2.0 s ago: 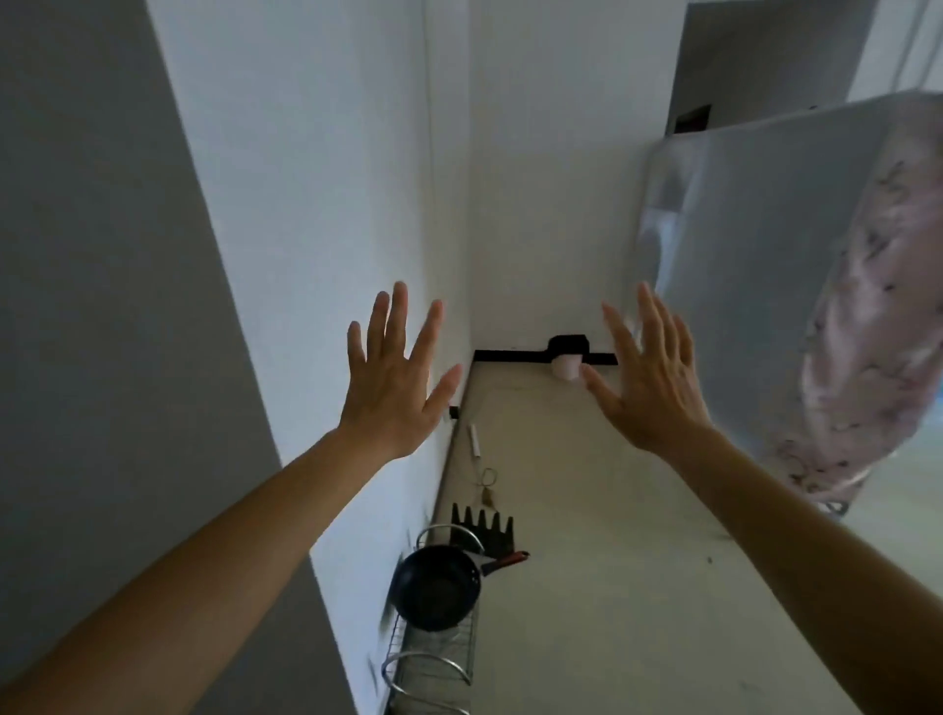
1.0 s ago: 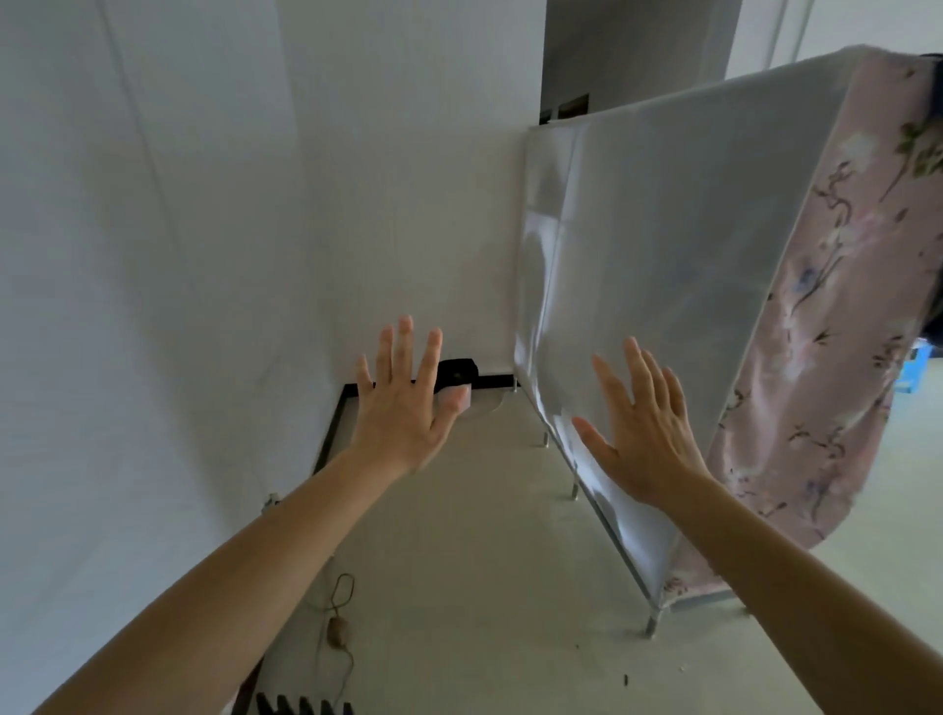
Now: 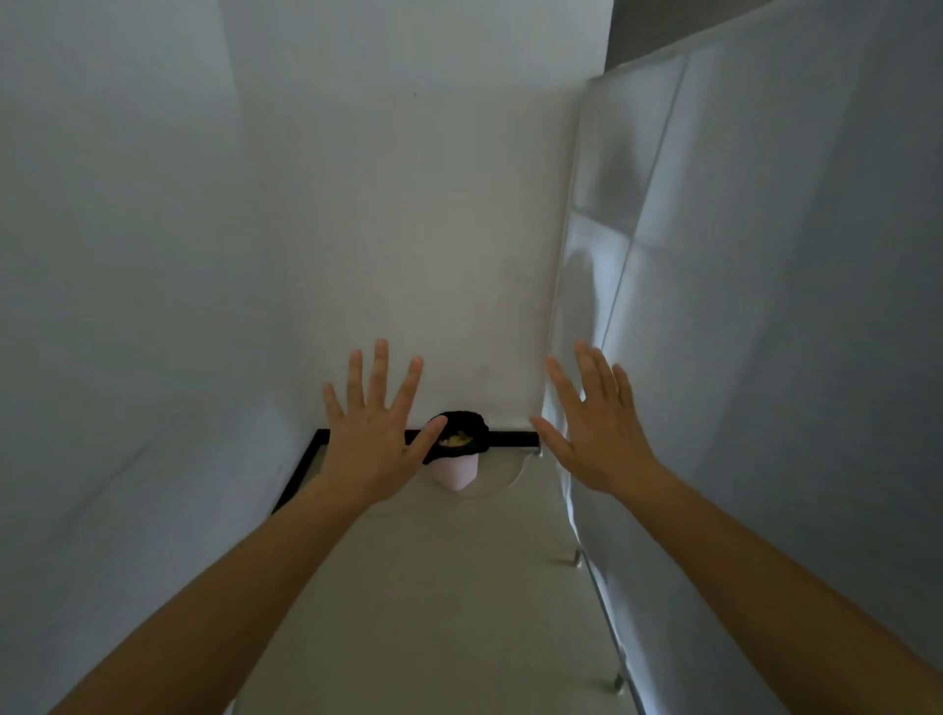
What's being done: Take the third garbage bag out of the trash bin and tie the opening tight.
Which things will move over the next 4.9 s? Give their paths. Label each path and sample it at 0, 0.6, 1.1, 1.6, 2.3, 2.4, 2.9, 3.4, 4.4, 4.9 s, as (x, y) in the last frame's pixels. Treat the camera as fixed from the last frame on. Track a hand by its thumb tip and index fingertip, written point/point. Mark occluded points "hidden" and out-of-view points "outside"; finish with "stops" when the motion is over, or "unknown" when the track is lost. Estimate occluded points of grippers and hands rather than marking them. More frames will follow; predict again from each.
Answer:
black plastic garbage bag: (458, 435) (458, 435) (458, 435) (458, 435) (458, 435) (455, 434) (455, 432) (451, 418) (452, 383) (441, 370)
left hand: (441, 418)/(412, 359) (475, 307)/(457, 281) (452, 290)/(438, 272) (428, 321)/(418, 314) (414, 448)/(409, 461) (415, 447)/(416, 463) (428, 436)/(424, 442) (431, 419)/(426, 420) (425, 366)/(426, 367) (405, 349)/(404, 352)
right hand: (539, 414)/(556, 358) (526, 314)/(539, 284) (496, 295)/(504, 276) (465, 327)/(479, 316) (478, 417)/(491, 430) (485, 420)/(483, 434) (482, 428)/(486, 434) (464, 416)/(468, 418) (484, 381)/(484, 378) (464, 370)/(472, 372)

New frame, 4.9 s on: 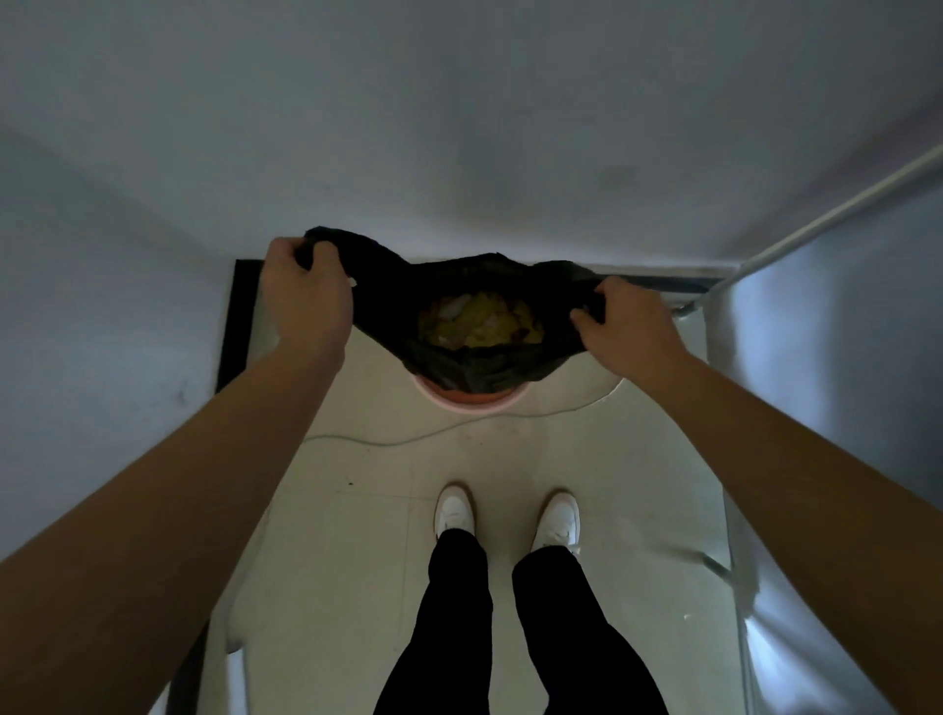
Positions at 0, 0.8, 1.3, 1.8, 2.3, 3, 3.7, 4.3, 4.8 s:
black plastic garbage bag: (479, 320) (2, 387) (230, 402) (294, 407) (319, 394) (336, 369) (337, 374) (333, 383) (329, 379)
left hand: (317, 245)/(322, 244) outside (127, 387)/(116, 372) (259, 450)/(200, 428) (289, 366)/(255, 346) (280, 330)/(264, 333) (278, 329)/(288, 333) (303, 341)/(323, 350) (286, 332)/(300, 326)
right hand: (570, 305)/(596, 301) (137, 219)/(192, 224) (284, 352)/(296, 355) (311, 449)/(379, 404) (322, 390)/(369, 350) (312, 307)/(325, 327) (338, 339)/(351, 339) (294, 338)/(307, 316) (322, 339)/(323, 343)

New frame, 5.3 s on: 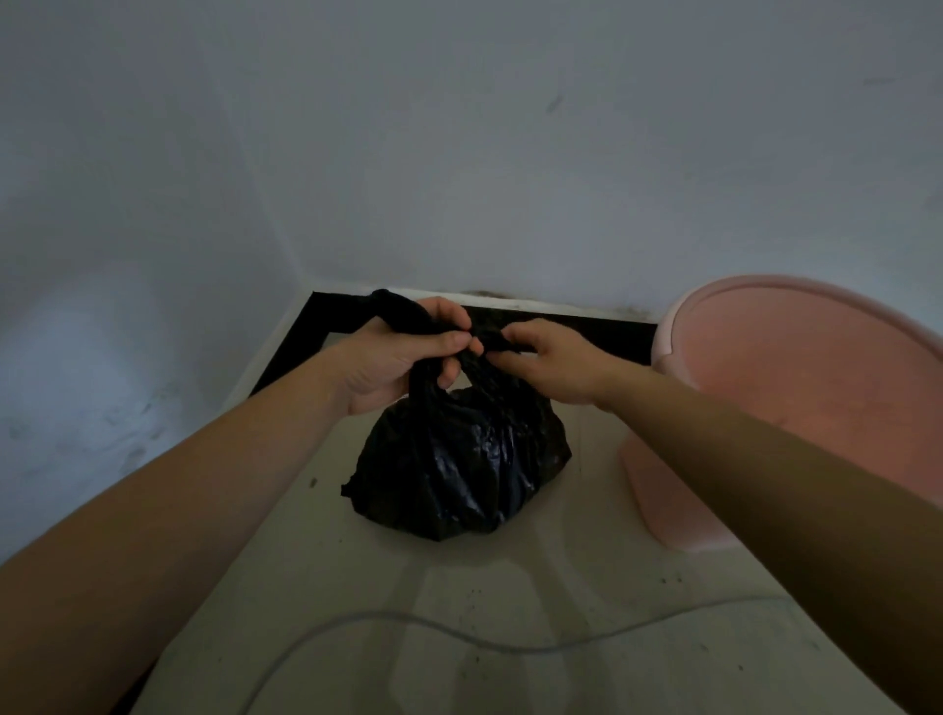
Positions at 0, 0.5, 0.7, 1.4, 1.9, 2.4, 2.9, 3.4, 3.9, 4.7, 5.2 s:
black plastic garbage bag: (460, 450) (472, 449) (471, 444) (471, 450) (478, 466) (486, 456) (491, 447) (501, 472) (494, 479) (493, 469) (507, 456)
left hand: (467, 343)/(466, 332) (430, 329)/(420, 306) (427, 334)/(415, 307) (330, 375)/(341, 384) (389, 379)/(405, 434) (424, 383)/(436, 382) (396, 374)/(422, 393) (420, 361)/(443, 369) (455, 395)/(464, 377) (478, 379)/(491, 396) (443, 352)/(481, 363)
right hand: (486, 356)/(485, 359) (481, 382)/(475, 391) (494, 313)/(491, 319) (568, 359)/(554, 352) (508, 379)/(507, 409) (489, 358)/(488, 368) (531, 355)/(533, 374) (506, 383)/(543, 355) (509, 393)/(516, 400) (491, 406)/(492, 405) (542, 314)/(520, 325)

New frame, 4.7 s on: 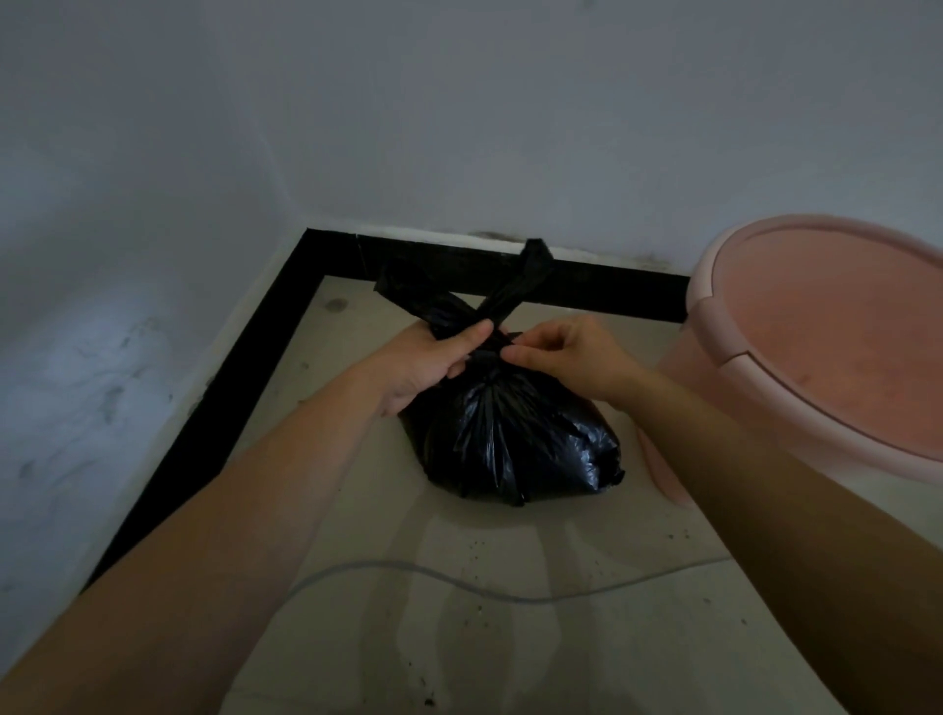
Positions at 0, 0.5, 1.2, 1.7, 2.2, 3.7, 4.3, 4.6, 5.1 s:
black plastic garbage bag: (505, 422) (521, 408) (431, 366) (482, 401) (475, 401) (479, 425) (481, 430) (487, 424) (490, 424)
left hand: (494, 322)/(506, 343) (456, 291)/(498, 305) (376, 316)/(373, 320) (460, 344)/(417, 349) (450, 365)/(413, 355) (455, 351)/(443, 324) (466, 357)/(455, 336) (441, 365)/(429, 356) (464, 386)/(461, 368)
right hand: (506, 354)/(506, 353) (568, 251)/(542, 264) (580, 280)/(600, 291) (513, 302)/(506, 314) (531, 335)/(546, 314) (493, 374)/(502, 369) (487, 352)/(482, 347) (541, 368)/(544, 356) (519, 397)/(530, 366)

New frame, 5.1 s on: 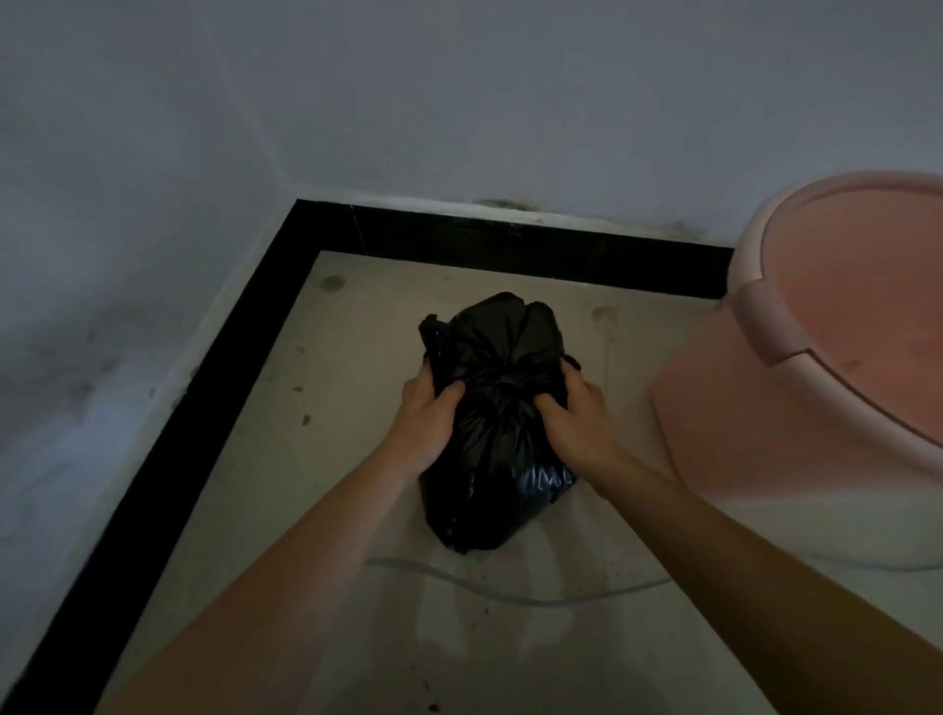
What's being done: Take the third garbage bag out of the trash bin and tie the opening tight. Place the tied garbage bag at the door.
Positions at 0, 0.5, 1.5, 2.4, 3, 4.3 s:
black plastic garbage bag: (497, 417) (467, 121) hidden hidden hidden hidden
left hand: (468, 377)/(465, 355) (328, 30)/(354, 19) unknown
right hand: (528, 388)/(541, 352) (601, 60)/(602, 26) unknown

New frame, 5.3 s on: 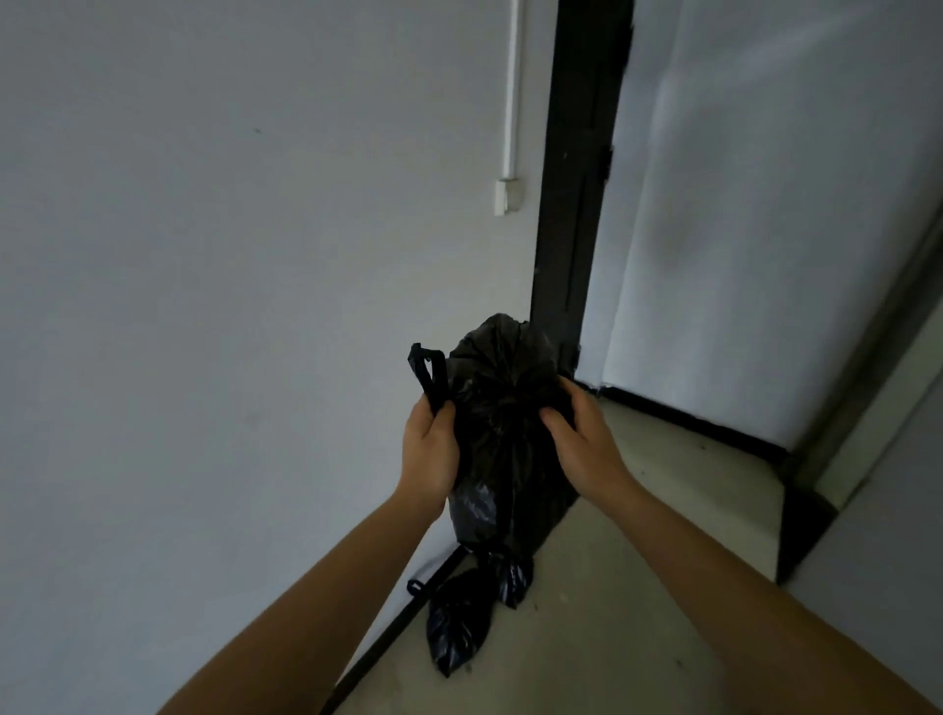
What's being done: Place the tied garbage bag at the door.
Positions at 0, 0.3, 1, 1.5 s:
black plastic garbage bag: (505, 431) (563, 389) (572, 352) (545, 458)
left hand: (450, 402)/(469, 385) (525, 360)/(542, 349) (550, 345)/(554, 341) (525, 456)/(527, 464)
right hand: (538, 401)/(530, 372) (590, 367)/(589, 352) (592, 356)/(591, 346) (564, 452)/(561, 451)

